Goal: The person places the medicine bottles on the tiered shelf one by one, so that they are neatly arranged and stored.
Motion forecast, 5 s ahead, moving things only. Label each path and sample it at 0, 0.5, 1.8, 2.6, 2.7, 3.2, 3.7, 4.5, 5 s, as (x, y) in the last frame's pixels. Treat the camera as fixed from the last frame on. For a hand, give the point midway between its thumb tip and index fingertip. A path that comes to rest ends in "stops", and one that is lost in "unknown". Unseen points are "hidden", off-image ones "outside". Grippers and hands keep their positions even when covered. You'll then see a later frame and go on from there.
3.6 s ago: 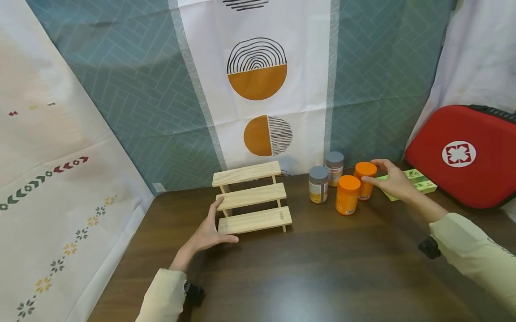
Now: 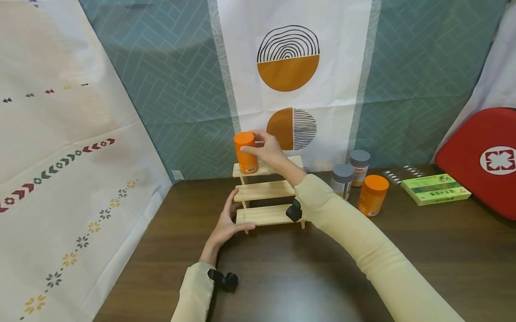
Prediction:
orange medicine bottle: (373, 195) (373, 195) (373, 195) (373, 195) (373, 195) (376, 196) (375, 196) (375, 195) (377, 178)
right hand: (242, 140) (243, 141) (328, 144) (370, 169) (371, 171) (369, 178) (368, 186) (367, 183) (372, 167)

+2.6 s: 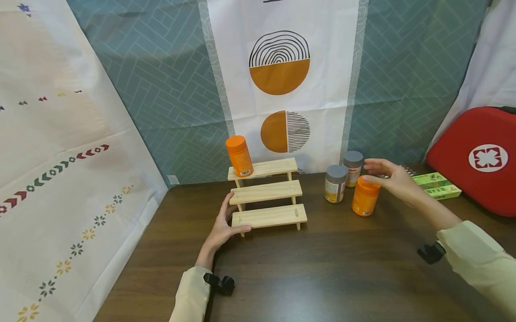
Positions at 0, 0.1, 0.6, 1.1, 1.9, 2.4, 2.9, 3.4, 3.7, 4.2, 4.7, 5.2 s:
orange medicine bottle: (366, 196) (366, 196) (368, 194) (367, 195) (366, 194) (367, 177) (346, 158) (306, 148) (284, 154) (272, 154) stops
right hand: (362, 169) (363, 171) (362, 178) (360, 186) (360, 183) (363, 167) (341, 145) (300, 136) (276, 142) (265, 142) stops

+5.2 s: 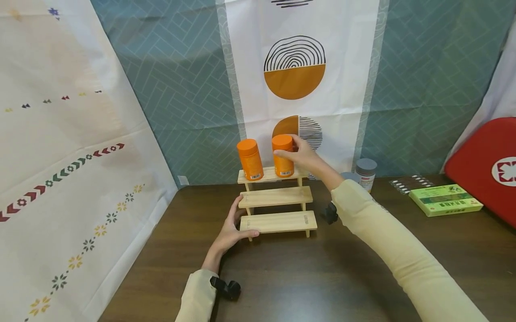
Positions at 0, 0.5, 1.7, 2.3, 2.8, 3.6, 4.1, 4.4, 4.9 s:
gray-capped medicine bottle: (350, 178) (350, 178) (350, 178) (350, 178) (344, 189) (344, 190) (341, 186) (342, 178) (331, 170)
right hand: (276, 144) (286, 146) (343, 158) (346, 175) (345, 178) (344, 178) (341, 172) (342, 165) (332, 156)

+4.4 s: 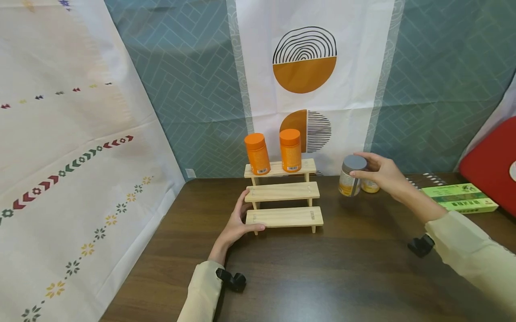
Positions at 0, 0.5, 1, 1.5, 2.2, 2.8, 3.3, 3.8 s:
gray-capped medicine bottle: (352, 176) (342, 167) (314, 168) (287, 173) (266, 179) stops
right hand: (351, 162) (341, 152) (312, 153) (283, 159) (261, 167) (259, 165) (260, 165) (269, 166)

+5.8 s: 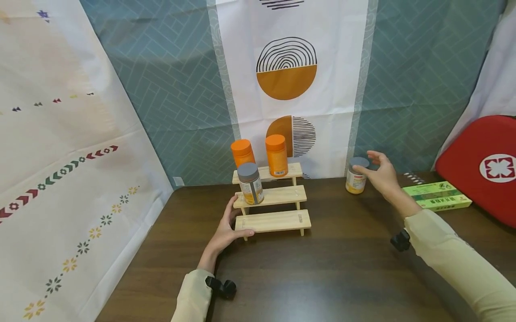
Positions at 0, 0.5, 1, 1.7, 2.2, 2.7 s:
gray-capped medicine bottle: (357, 175) (357, 175) (357, 175) (352, 171) (339, 165) (308, 168)
right hand: (361, 157) (357, 160) (358, 161) (353, 156) (342, 149) (311, 153)

